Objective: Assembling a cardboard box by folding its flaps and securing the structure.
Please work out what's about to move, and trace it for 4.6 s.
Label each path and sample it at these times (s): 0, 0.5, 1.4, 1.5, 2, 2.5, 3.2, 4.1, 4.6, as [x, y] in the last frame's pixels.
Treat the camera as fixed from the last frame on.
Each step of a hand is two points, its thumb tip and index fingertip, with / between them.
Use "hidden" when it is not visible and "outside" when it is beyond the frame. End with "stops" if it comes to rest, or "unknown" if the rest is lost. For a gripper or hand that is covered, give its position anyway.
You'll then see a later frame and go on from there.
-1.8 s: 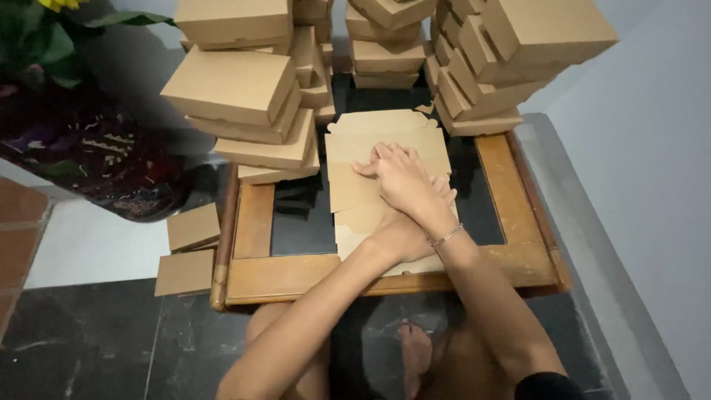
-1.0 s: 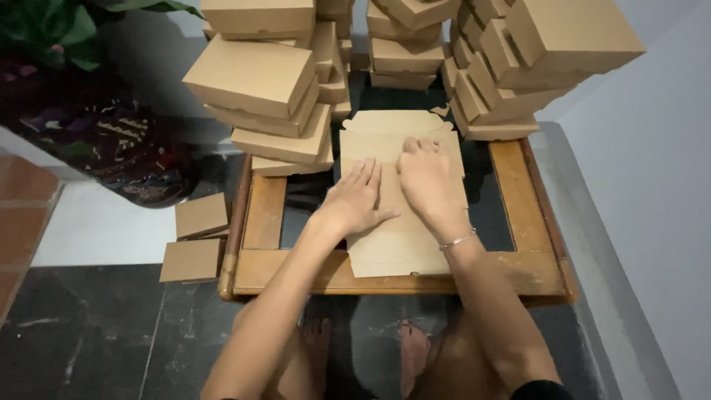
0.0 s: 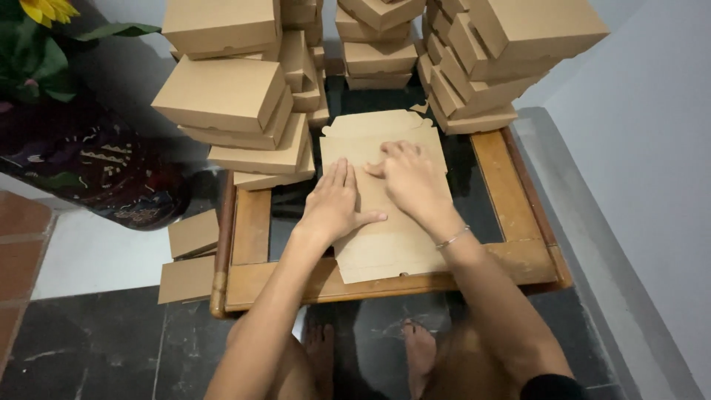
left hand: [384, 217]/[348, 167] [384, 215]/[353, 166] [387, 218]/[354, 169] [389, 217]/[356, 168] [395, 193]/[381, 161] [389, 170]/[391, 149] [387, 155]/[388, 136] [383, 188]/[382, 158] [393, 206]/[383, 173]
right hand: [396, 176]/[371, 175] [439, 179]/[415, 170] [388, 179]/[366, 177] [390, 180]/[368, 179] [410, 180]/[392, 164] [384, 205]/[393, 172] [387, 187]/[394, 159] [386, 164]/[389, 141] [387, 153]/[391, 131]

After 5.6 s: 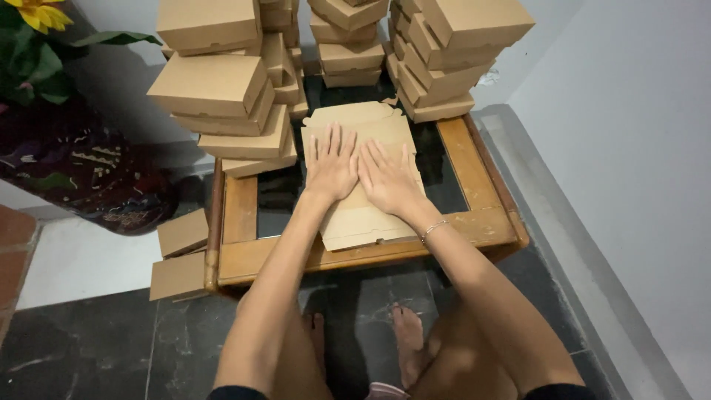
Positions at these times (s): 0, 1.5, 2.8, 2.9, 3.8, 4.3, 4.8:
left hand: [356, 155]/[352, 134] [366, 218]/[374, 156] [313, 182]/[338, 153] [314, 170]/[336, 153] [327, 156]/[283, 116] [330, 165]/[321, 144] [342, 165]/[327, 136]
right hand: [357, 170]/[361, 149] [380, 209]/[382, 157] [418, 151]/[415, 136] [421, 148]/[419, 130] [407, 164]/[411, 153] [417, 137]/[423, 113] [400, 153]/[399, 150]

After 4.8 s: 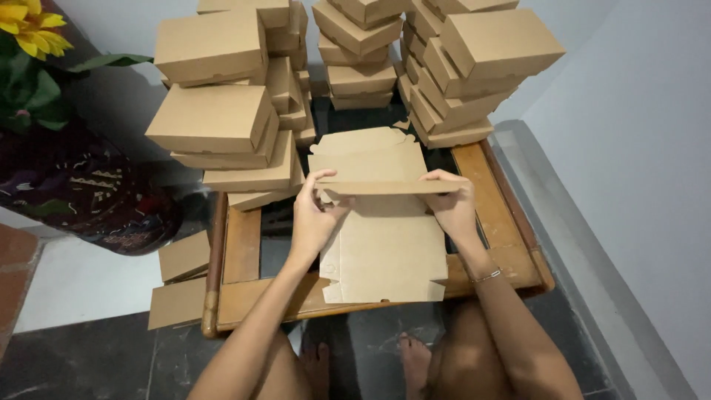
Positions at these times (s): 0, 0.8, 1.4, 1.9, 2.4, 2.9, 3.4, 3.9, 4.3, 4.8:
flat brown cardboard box blank: [384, 222] [380, 222] [373, 217] [374, 223] [374, 224] [366, 226] [362, 230] [365, 237] [366, 244] [371, 247]
left hand: [353, 203]/[337, 172] [402, 261]/[380, 220] [406, 246]/[380, 219] [402, 245]/[380, 223] [403, 244]/[378, 249] [401, 249]/[388, 233] [383, 248]/[379, 236] [348, 249]/[345, 237] [386, 256]/[380, 239] [404, 287]/[393, 265]
right hand: [415, 188]/[415, 185] [407, 183]/[406, 176] [406, 194]/[397, 177] [395, 216]/[396, 193] [360, 192]/[370, 184] [356, 190]/[362, 191] [352, 200]/[354, 200] [357, 214]/[355, 201] [357, 226]/[353, 203] [357, 233]/[358, 205]

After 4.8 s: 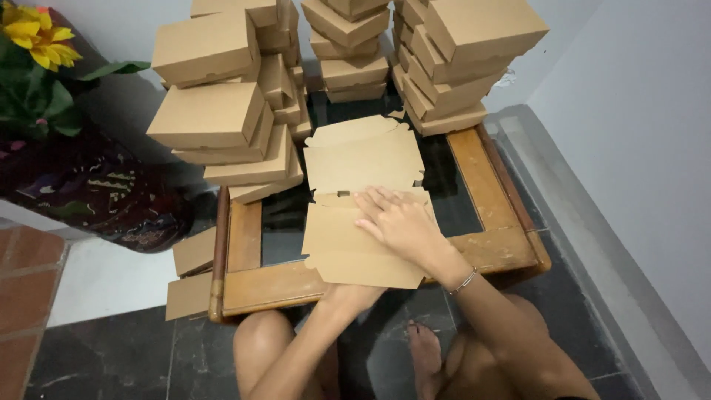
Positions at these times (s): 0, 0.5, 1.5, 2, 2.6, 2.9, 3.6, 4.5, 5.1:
flat brown cardboard box blank: [368, 236] [370, 240] [371, 249] [371, 247] [373, 248] [368, 250] [371, 249] stops
left hand: [401, 273]/[390, 253] [383, 301]/[387, 292] [362, 230]/[351, 203] [368, 240]/[351, 205] [379, 247]/[360, 209] [399, 265]/[373, 220] [405, 275]/[374, 237] [361, 218]/[346, 198] [361, 217]/[347, 203]
right hand: [353, 222]/[354, 196] [361, 228]/[359, 195] [376, 235]/[379, 203] [388, 241]/[394, 205] [383, 232]/[384, 202] [375, 218]/[360, 200] [355, 222]/[344, 206] [379, 233]/[382, 201] [370, 229]/[374, 198]

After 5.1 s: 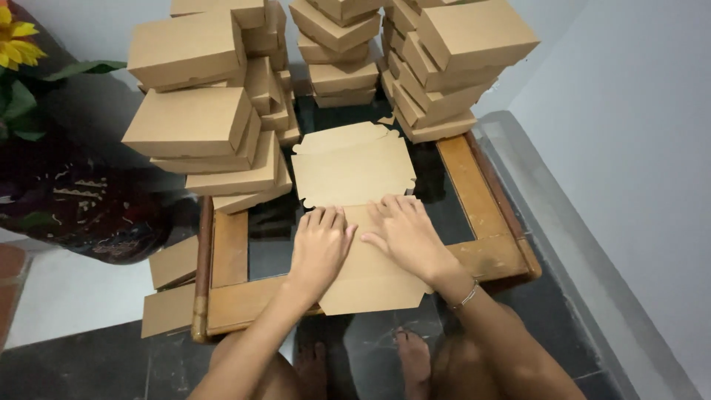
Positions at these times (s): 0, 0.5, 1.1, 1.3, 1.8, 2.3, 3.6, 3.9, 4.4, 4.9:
left hand: [355, 224]/[340, 210] [345, 228]/[342, 214] [345, 224]/[336, 209] [344, 225]/[335, 208] [342, 233]/[331, 209] [339, 235]/[332, 211] [324, 239]/[329, 197] [331, 233]/[331, 198] [313, 242]/[331, 203] [287, 249]/[320, 222]
right hand: [364, 236]/[369, 205] [346, 238]/[345, 213] [377, 235]/[378, 212] [378, 235]/[382, 210] [351, 233]/[349, 208] [354, 238]/[353, 210] [331, 238]/[339, 219] [342, 234]/[348, 217] [393, 222]/[391, 205] [413, 211]/[399, 201]

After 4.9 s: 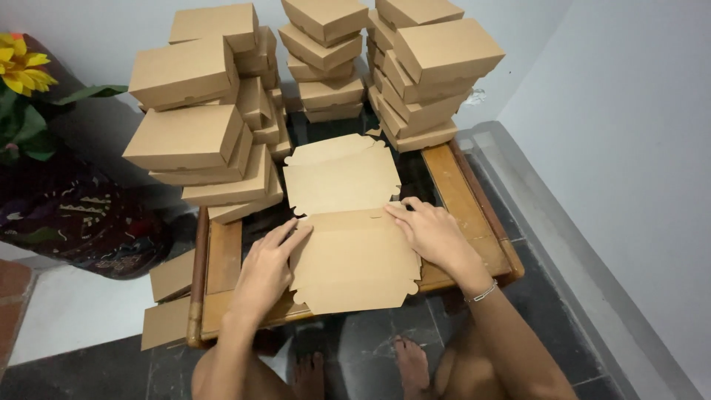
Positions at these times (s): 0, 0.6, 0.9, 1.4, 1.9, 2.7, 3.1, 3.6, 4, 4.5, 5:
flat brown cardboard box blank: [354, 257] [371, 255] [351, 235] [311, 197] [341, 208] [346, 209] [350, 231] [353, 230] [361, 224] [338, 217] [350, 211]
left hand: [278, 259]/[310, 232] [301, 248]/[314, 233] [283, 231]/[292, 224] [252, 216]/[268, 223] [309, 228]/[294, 218] [217, 287]/[305, 223] [308, 232]/[308, 221] [339, 244]/[305, 203] [334, 231]/[307, 201] [257, 206]/[307, 187] [310, 222]/[305, 206]
right hand: [400, 220]/[387, 211] [399, 202]/[389, 194] [435, 164]/[406, 167] [400, 209]/[406, 183] [428, 187]/[424, 169] [407, 192]/[408, 183] [374, 210]/[379, 201] [365, 218]/[377, 195] [364, 217]/[378, 170] [352, 207]/[338, 138] [339, 179]/[325, 136]

